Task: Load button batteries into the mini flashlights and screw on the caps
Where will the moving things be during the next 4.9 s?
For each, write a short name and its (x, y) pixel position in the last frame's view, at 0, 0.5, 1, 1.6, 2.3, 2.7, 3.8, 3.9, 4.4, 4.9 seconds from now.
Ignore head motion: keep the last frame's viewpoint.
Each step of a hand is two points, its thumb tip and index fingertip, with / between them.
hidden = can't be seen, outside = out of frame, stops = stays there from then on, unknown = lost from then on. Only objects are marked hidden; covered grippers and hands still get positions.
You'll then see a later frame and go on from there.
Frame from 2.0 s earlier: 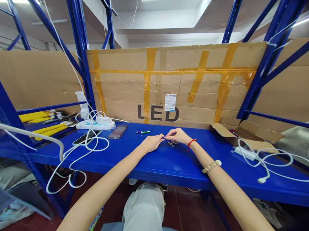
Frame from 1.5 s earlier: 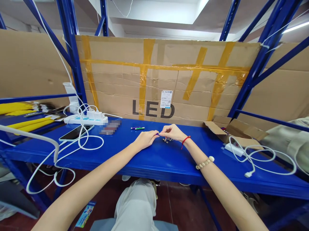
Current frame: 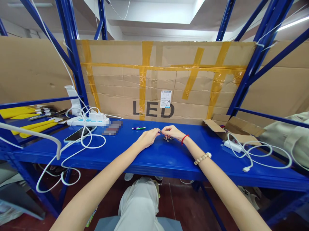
left hand: (159, 134)/(159, 134) (159, 136)/(160, 135) (157, 134)/(159, 131) (155, 132)/(155, 129) (157, 134)/(158, 132) (157, 133)/(158, 133) (157, 131)/(159, 127) (157, 131)/(158, 128) (157, 131)/(157, 129) (157, 132)/(158, 131)

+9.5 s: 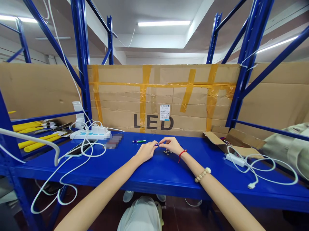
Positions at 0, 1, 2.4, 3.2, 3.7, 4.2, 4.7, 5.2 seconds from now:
right hand: (158, 144)/(160, 144) (158, 146)/(160, 145) (157, 144)/(161, 145) (157, 146)/(163, 149) (157, 143)/(162, 148) (158, 143)/(163, 149) (159, 147)/(164, 151) (158, 142)/(162, 148)

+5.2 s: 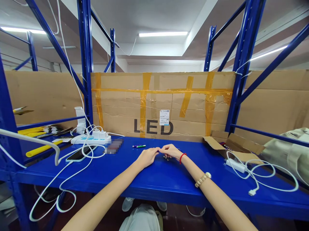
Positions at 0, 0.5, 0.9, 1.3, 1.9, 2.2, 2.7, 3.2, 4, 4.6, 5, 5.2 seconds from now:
small flashlight cap: hidden hidden hidden (160, 151) (159, 159) (159, 159) (160, 158) (160, 148) (158, 149) (160, 152) stops
left hand: (157, 153)/(160, 150) (158, 152)/(158, 151) (158, 153)/(158, 151) (157, 152)/(157, 150) (156, 151)/(155, 148) (156, 151)/(155, 148) (156, 151)/(155, 148) (156, 152)/(155, 149) (157, 153)/(158, 150) (159, 155)/(159, 155) stops
right hand: (158, 147)/(162, 153) (158, 146)/(162, 152) (159, 147)/(160, 151) (160, 150)/(158, 151) (160, 160)/(158, 157) (159, 160)/(158, 158) (161, 159)/(159, 157) (160, 150)/(160, 149) (158, 148)/(160, 150) (158, 150)/(162, 155) (155, 153)/(161, 160) (155, 150)/(160, 158)

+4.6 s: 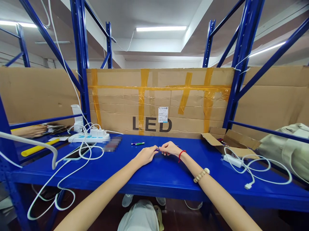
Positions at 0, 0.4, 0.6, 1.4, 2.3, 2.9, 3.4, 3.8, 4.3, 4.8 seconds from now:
right hand: (157, 147)/(161, 152) (154, 150)/(160, 156) (154, 147)/(159, 155) (156, 145)/(158, 145) (157, 147)/(160, 147) stops

